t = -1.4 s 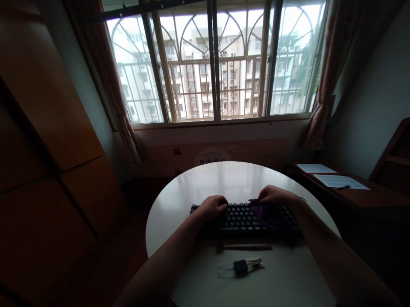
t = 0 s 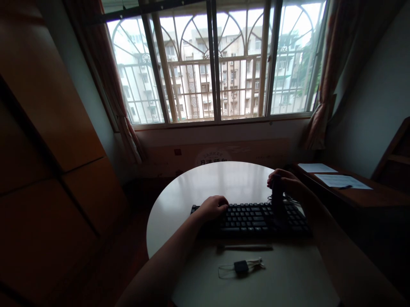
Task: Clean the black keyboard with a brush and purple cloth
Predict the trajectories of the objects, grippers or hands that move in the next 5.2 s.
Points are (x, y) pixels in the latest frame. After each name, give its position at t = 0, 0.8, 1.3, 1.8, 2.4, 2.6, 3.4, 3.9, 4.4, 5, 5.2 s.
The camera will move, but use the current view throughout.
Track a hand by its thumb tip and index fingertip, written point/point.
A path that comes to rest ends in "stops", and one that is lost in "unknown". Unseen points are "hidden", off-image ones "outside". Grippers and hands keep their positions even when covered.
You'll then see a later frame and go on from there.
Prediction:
purple cloth: (277, 196) (272, 206) (292, 213) (266, 213) (269, 212) (273, 213) (272, 215) (270, 214) (269, 213) (272, 215) (275, 215)
right hand: (278, 178)/(274, 177) (266, 190)/(263, 187) (295, 196)/(285, 190) (254, 203)/(250, 201) (257, 203)/(257, 204) (261, 202)/(259, 202) (260, 206)/(259, 204) (258, 204)/(258, 204) (258, 204)/(259, 205) (262, 207)/(259, 206) (263, 207)/(260, 205)

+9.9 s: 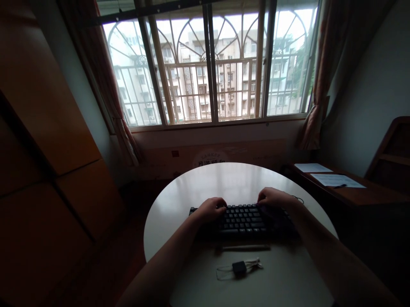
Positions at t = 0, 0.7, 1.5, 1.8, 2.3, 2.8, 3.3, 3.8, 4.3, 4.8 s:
black keyboard: (244, 220) (244, 220) (243, 220) (243, 220) (243, 219) (242, 219) (232, 215) stops
purple cloth: (270, 214) (275, 214) (275, 215) (274, 215) (275, 213) (272, 214) (260, 210) stops
right hand: (260, 204)/(259, 206) (267, 208)/(262, 207) (266, 207)/(264, 206) (266, 208)/(263, 206) (267, 207)/(263, 206) (263, 206)/(259, 205) (253, 201)/(249, 200) (256, 203)/(251, 202) (254, 202)/(252, 203) (250, 200)/(252, 202)

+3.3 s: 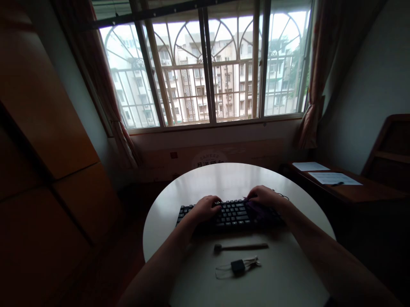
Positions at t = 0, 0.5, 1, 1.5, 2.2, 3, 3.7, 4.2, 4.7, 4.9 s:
right hand: (252, 201)/(248, 201) (255, 203)/(249, 203) (252, 202)/(251, 203) (249, 201)/(250, 203) (256, 203)/(255, 203) stops

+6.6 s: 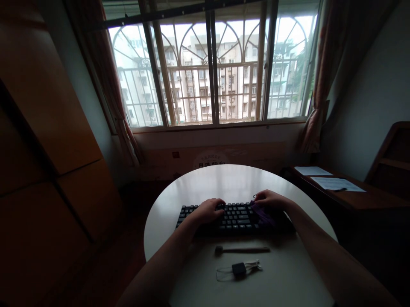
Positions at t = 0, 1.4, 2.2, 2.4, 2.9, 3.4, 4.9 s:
purple cloth: (262, 212) (264, 213) (271, 212) (270, 213) (266, 213) (271, 212) (267, 212)
right hand: (255, 204)/(255, 205) (257, 203)/(255, 204) (272, 204)/(270, 203) (268, 204)/(268, 203) (258, 203)/(264, 206) (272, 203)/(272, 202) (262, 204)/(264, 204)

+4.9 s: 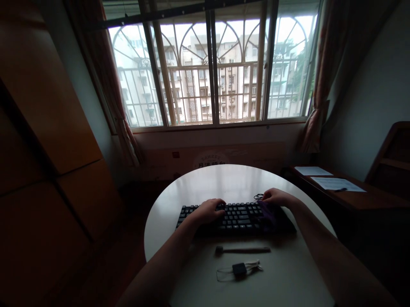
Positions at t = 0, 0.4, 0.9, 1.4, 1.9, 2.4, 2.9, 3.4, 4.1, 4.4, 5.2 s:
black keyboard: (234, 218) (234, 218) (234, 218) (233, 219) (234, 218) (233, 219) (236, 219) (252, 218) stops
purple cloth: (267, 212) (272, 213) (267, 213) (272, 212) (267, 213) (267, 213) (268, 213) (289, 212) (264, 200) (241, 213) (208, 219)
left hand: (225, 213)/(226, 205) (225, 213)/(226, 205) (225, 212)/(226, 205) (225, 213)/(226, 206) (224, 213)/(226, 205) (216, 207)/(216, 202) (197, 201)/(193, 205) (207, 204)/(207, 206) (206, 200)/(206, 204) (203, 200)/(203, 202) (196, 192)/(197, 194)
right hand: (261, 204)/(264, 204) (275, 203)/(276, 203) (257, 204)/(260, 205) (273, 203)/(274, 203) (258, 204)/(260, 205) (259, 204)/(261, 205) (260, 204)/(260, 206) (279, 204)/(279, 204) (259, 190)/(257, 188) (236, 203)/(231, 204) (200, 210)/(198, 208)

